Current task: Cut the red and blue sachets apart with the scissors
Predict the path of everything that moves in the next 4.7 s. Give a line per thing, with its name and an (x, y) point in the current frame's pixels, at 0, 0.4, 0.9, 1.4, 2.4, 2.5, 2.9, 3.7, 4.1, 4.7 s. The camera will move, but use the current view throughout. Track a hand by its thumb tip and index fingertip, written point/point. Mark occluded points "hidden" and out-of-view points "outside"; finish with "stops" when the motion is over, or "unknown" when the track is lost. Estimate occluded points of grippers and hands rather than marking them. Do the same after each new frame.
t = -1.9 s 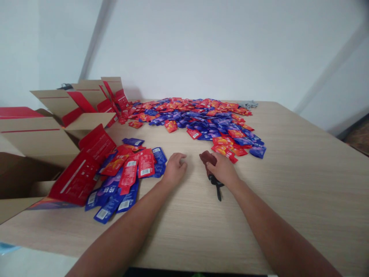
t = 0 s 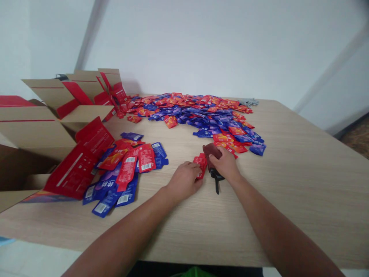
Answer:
brown-wrapped tool with black end: (213, 161) (205, 177) (207, 169) (206, 173) (209, 169) (209, 169) (209, 169) (207, 173) (210, 167) (212, 162)
red and orange sachet: (199, 165) (199, 169) (198, 173) (198, 174) (199, 174) (199, 174) (199, 175) (200, 180) (199, 171) (204, 179)
left hand: (202, 182)/(202, 179) (205, 190)/(203, 190) (204, 187)/(203, 189) (205, 188)/(204, 186) (209, 191)/(202, 185) (209, 191)/(202, 185) (209, 195)/(203, 184) (206, 190)/(203, 181) (204, 188)/(202, 182) (203, 185)/(206, 177)
right hand: (211, 155)/(212, 152) (200, 171)/(196, 166) (204, 163)/(203, 157) (202, 168)/(201, 165) (204, 162)/(205, 160) (204, 162)/(206, 160) (205, 162)/(206, 160) (202, 166)/(201, 163) (206, 160)/(208, 159) (210, 155)/(212, 152)

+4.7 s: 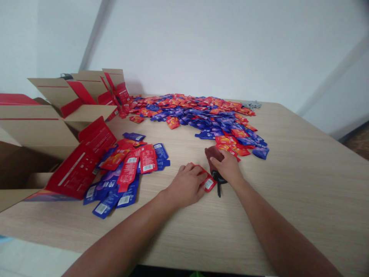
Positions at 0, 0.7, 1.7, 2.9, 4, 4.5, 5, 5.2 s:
brown-wrapped tool with black end: (214, 164) (207, 174) (208, 175) (210, 172) (210, 173) (211, 171) (213, 169) (214, 168)
red and orange sachet: (207, 182) (197, 177) (197, 176) (199, 175) stops
left hand: (205, 188)/(208, 180) (197, 177)/(197, 177) (198, 178)/(197, 175) (198, 178)/(197, 176) (198, 178)/(196, 176) (198, 178)/(196, 175) (204, 184)/(197, 175) (202, 182)/(196, 175)
right hand: (212, 158)/(215, 154) (203, 169)/(201, 164) (203, 169)/(203, 165) (205, 165)/(209, 165) (205, 166)/(209, 166) (206, 165)/(209, 165) (209, 162)/(212, 162) (210, 162)/(213, 161)

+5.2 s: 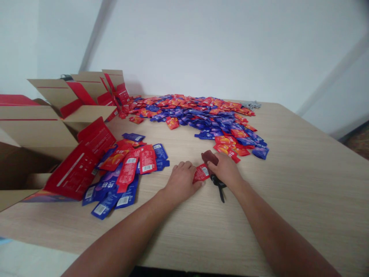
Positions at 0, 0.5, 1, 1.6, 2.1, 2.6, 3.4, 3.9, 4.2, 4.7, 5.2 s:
brown-wrapped tool with black end: (213, 168) (217, 161) (213, 164) (207, 175) (210, 171) (210, 170) (212, 169) (205, 178) (209, 172) (206, 176) (207, 174)
red and orange sachet: (200, 173) (200, 173) (197, 162) (195, 178) (196, 175) (197, 176) (198, 176) (196, 182) (197, 177) stops
left hand: (202, 183)/(196, 176) (200, 183)/(196, 177) (193, 169)/(195, 165) (194, 174)/(192, 173) (195, 176)/(193, 174) (196, 177)/(193, 176) (196, 178)/(194, 176) (195, 179)/(191, 177) stops
right hand: (210, 162)/(213, 162) (215, 153)/(219, 155) (212, 156)/(217, 158) (201, 171)/(203, 169) (205, 165)/(208, 165) (205, 164)/(209, 164) (208, 162)/(212, 163) (201, 173)/(194, 164) (206, 164)/(203, 159) (201, 170)/(196, 162) (202, 167)/(198, 162)

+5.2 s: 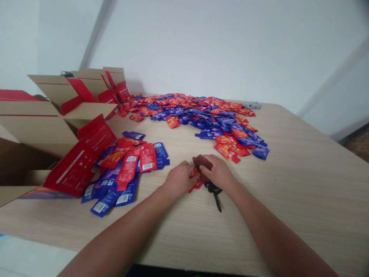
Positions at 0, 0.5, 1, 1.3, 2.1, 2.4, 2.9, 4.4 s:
brown-wrapped tool with black end: (207, 174) (209, 171) (210, 170) (210, 171) (209, 182) (209, 182) (210, 174) (208, 175)
red and orange sachet: (196, 178) (198, 173) (197, 171) (194, 170) (197, 173) (197, 176) stops
left hand: (196, 178)/(191, 179) (201, 181)/(194, 174) (195, 178)/(195, 170) (184, 173)/(194, 169) (192, 178)/(199, 175) (194, 184)/(201, 172) (195, 182)/(207, 163) (194, 178)/(196, 176)
right hand: (202, 167)/(199, 161) (206, 164)/(204, 158) (207, 163)/(206, 159) (206, 165)/(205, 163) (204, 179)/(202, 176) (204, 179)/(201, 175) (204, 168)/(207, 167) (203, 169)/(204, 167)

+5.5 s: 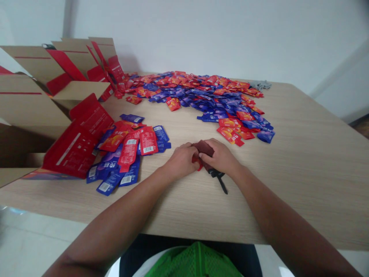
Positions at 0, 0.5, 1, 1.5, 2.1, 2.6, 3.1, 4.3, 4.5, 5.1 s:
brown-wrapped tool with black end: (208, 157) (214, 152) (209, 158) (215, 152) (209, 159) (213, 152) (214, 152) (217, 149) stops
red and orange sachet: (198, 162) (200, 157) (198, 161) (201, 157) (199, 161) (200, 157) (201, 156) (175, 128) (134, 112) (133, 134)
left hand: (197, 162)/(197, 161) (196, 162)/(198, 160) (197, 162)/(197, 160) (197, 163)/(198, 159) (197, 162)/(198, 160) (196, 162)/(198, 160) (197, 163)/(199, 159) (173, 141)/(178, 136) (142, 124)/(140, 119) (195, 148)/(193, 135)
right hand: (201, 154)/(200, 147) (210, 146)/(212, 144) (203, 153)/(202, 150) (211, 146)/(214, 145) (203, 152)/(203, 149) (209, 146)/(208, 139) (210, 147)/(210, 144) (214, 143)/(214, 139) stops

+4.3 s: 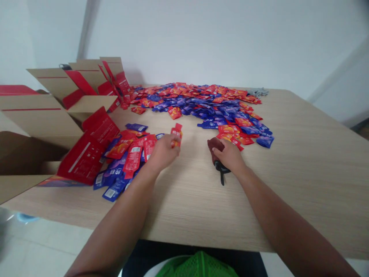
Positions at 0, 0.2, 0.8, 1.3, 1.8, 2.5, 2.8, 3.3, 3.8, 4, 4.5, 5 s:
brown-wrapped tool with black end: (217, 155) (218, 155) (217, 155) (216, 155) (216, 155) (215, 154) (215, 154) (215, 154) (209, 165) (212, 158) (208, 166) (210, 160)
red and orange sachet: (176, 135) (139, 122) (138, 142) stops
red and orange sachet: (175, 112) (175, 112) (175, 112) (175, 112) (175, 112) (175, 112) (180, 121) (201, 156) (200, 168) (200, 163) (200, 168) (200, 163)
left hand: (175, 148)/(180, 143) (146, 133)/(145, 128) (196, 154)/(194, 142) (176, 141)/(173, 132) (180, 124)/(177, 119) (187, 119)/(179, 113) (194, 129)/(187, 122) (203, 173)/(206, 163) (202, 175)/(203, 175) stops
right hand: (215, 149)/(215, 145) (215, 150)/(215, 145) (214, 149)/(215, 145) (214, 149)/(215, 145) (214, 149)/(214, 145) (213, 148)/(213, 144) (213, 148)/(214, 145) (212, 148)/(214, 144) (204, 158)/(201, 152) (207, 152)/(207, 149) (204, 162)/(199, 156) (206, 156)/(205, 151)

